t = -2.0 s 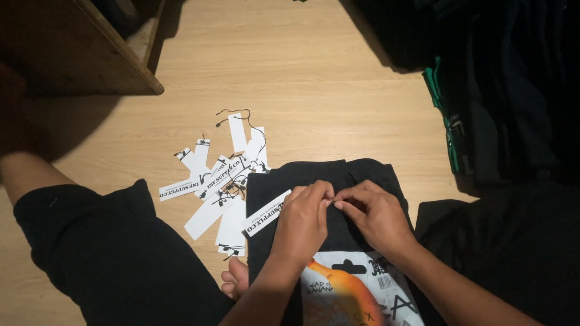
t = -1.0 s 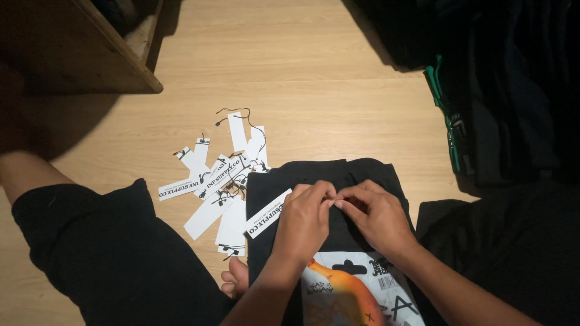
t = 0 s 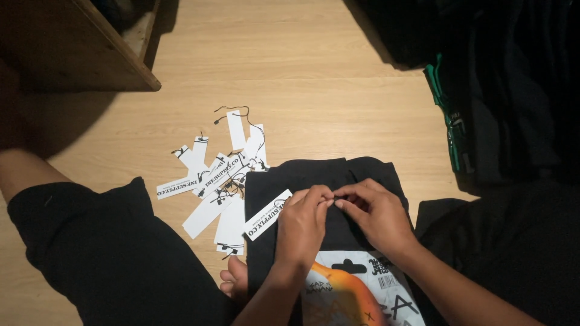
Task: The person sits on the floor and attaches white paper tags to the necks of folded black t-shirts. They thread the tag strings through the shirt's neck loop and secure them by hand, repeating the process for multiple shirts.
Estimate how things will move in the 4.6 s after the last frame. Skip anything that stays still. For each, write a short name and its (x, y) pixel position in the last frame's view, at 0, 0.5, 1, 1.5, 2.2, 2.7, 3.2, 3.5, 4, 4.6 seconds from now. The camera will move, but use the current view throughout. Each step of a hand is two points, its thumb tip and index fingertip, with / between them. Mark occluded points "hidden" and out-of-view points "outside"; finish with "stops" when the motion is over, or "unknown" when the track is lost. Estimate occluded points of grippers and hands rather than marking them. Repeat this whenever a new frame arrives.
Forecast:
white paper hang tag with black string: (267, 215) (267, 215) (268, 216) (268, 216) (268, 215) (269, 215) (332, 247) (343, 220) (335, 201) (343, 198)
left hand: (326, 204)/(329, 199) (328, 204)/(332, 198) (326, 204)/(331, 197) (329, 205)/(334, 197) (330, 201)/(330, 198) (332, 202)/(330, 199) (332, 202)/(326, 202) (311, 188)/(313, 186) (308, 174)/(309, 159) (333, 211)/(324, 183)
right hand: (342, 206)/(337, 195) (342, 207)/(343, 198) (343, 208)/(340, 197) (344, 207)/(341, 199) (341, 207)/(337, 198) (358, 192)/(355, 189) (416, 178)/(412, 174) (373, 200)/(362, 199) (358, 210)/(355, 210) (371, 202)/(368, 202)

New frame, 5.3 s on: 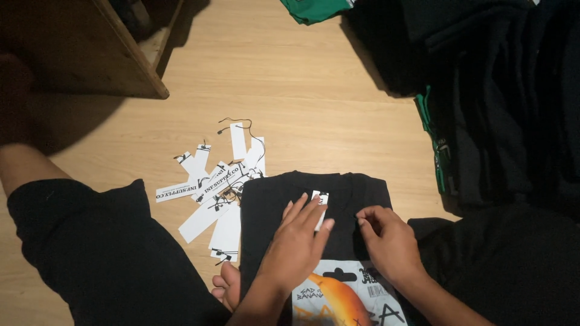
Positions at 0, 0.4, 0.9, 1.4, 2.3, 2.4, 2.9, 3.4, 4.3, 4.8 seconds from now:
white paper hang tag with black string: (318, 211) (316, 203) (312, 201) (319, 208) (319, 207) (321, 205) stops
left hand: (330, 223)/(324, 208) (314, 212)/(315, 203) (302, 210)/(303, 200) (321, 221)/(320, 208) (321, 220)/(324, 202) stops
right hand: (364, 225)/(361, 221) (357, 226)/(355, 222) (369, 213)/(359, 200) (325, 232)/(321, 223) (333, 238)/(330, 227) (326, 235)/(333, 229) (315, 238)/(337, 224) (316, 239)/(340, 225) (331, 229)/(338, 231) (334, 205)/(342, 215)

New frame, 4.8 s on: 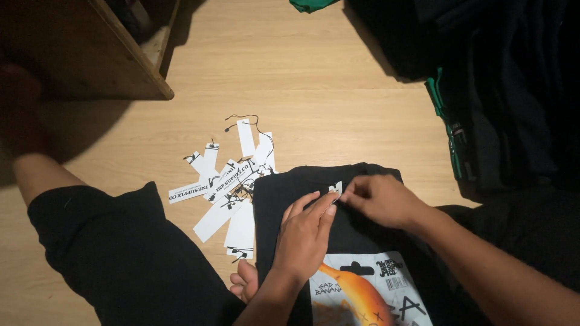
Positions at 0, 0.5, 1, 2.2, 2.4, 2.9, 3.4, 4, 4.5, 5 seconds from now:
right hand: (345, 197)/(353, 206) (350, 192)/(353, 194) (356, 206)/(355, 212) (348, 224)/(349, 197) (335, 231)/(346, 211) (332, 231)/(350, 220) (331, 232)/(355, 218) (340, 223)/(346, 198) (336, 224)/(344, 193) (341, 229)/(341, 214)

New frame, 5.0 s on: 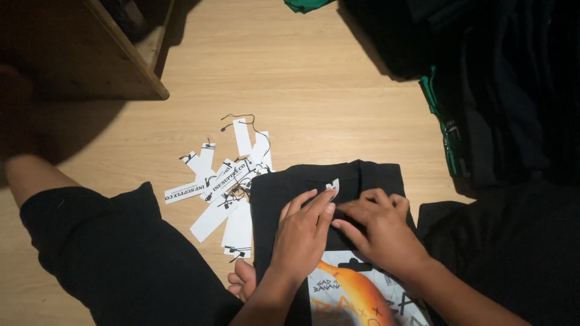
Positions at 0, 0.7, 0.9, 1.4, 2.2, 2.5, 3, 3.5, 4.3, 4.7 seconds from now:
white paper hang tag with black string: (333, 192) (333, 192) (333, 193) (333, 196) (337, 208) (338, 206) (339, 207) (338, 206) stops
right hand: (339, 227)/(339, 213) (339, 220)/(356, 188) (340, 223)/(349, 195) (341, 221)/(342, 197) (349, 226)/(340, 208) (350, 225)/(344, 209) (341, 231)/(346, 194) (345, 220)/(354, 199) (344, 217)/(354, 194) (343, 213)/(355, 182)

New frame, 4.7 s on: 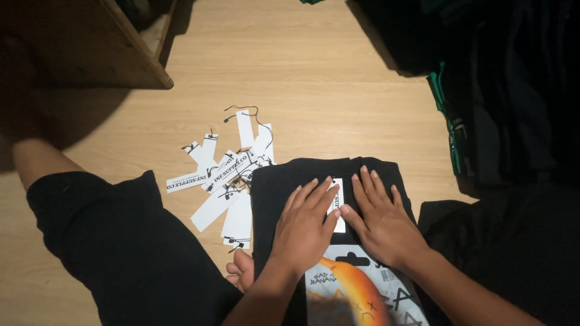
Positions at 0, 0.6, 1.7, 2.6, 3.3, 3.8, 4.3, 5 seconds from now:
white paper hang tag with black string: (337, 206) (337, 203) (337, 204) (334, 189) (335, 193) (335, 195) (334, 198) (333, 190)
left hand: (337, 212)/(335, 187) (326, 200)/(303, 172) (348, 232)/(338, 187) (340, 192)/(334, 181) (348, 197)/(335, 181) (354, 202)/(336, 183) (348, 212)/(336, 181) (344, 200)/(334, 180)
right hand: (345, 210)/(358, 180) (348, 206)/(362, 166) (361, 204)/(344, 189) (358, 208)/(346, 189) (360, 215)/(345, 196) (356, 212)/(344, 197) (368, 203)/(362, 173) (361, 215)/(343, 181)

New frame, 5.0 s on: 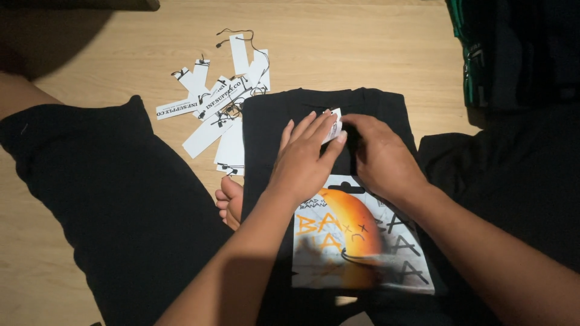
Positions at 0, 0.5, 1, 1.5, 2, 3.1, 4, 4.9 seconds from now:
left hand: (344, 135)/(334, 117) (343, 130)/(335, 117) (326, 152)/(332, 123) (352, 156)/(336, 116) (328, 145)/(330, 115) stops
right hand: (362, 154)/(345, 118) (364, 155)/(338, 129) (364, 154)/(344, 134) (362, 152)/(342, 132) (363, 152)/(342, 132) (365, 154)/(340, 131) (363, 152)/(339, 131) (364, 152)/(345, 135)

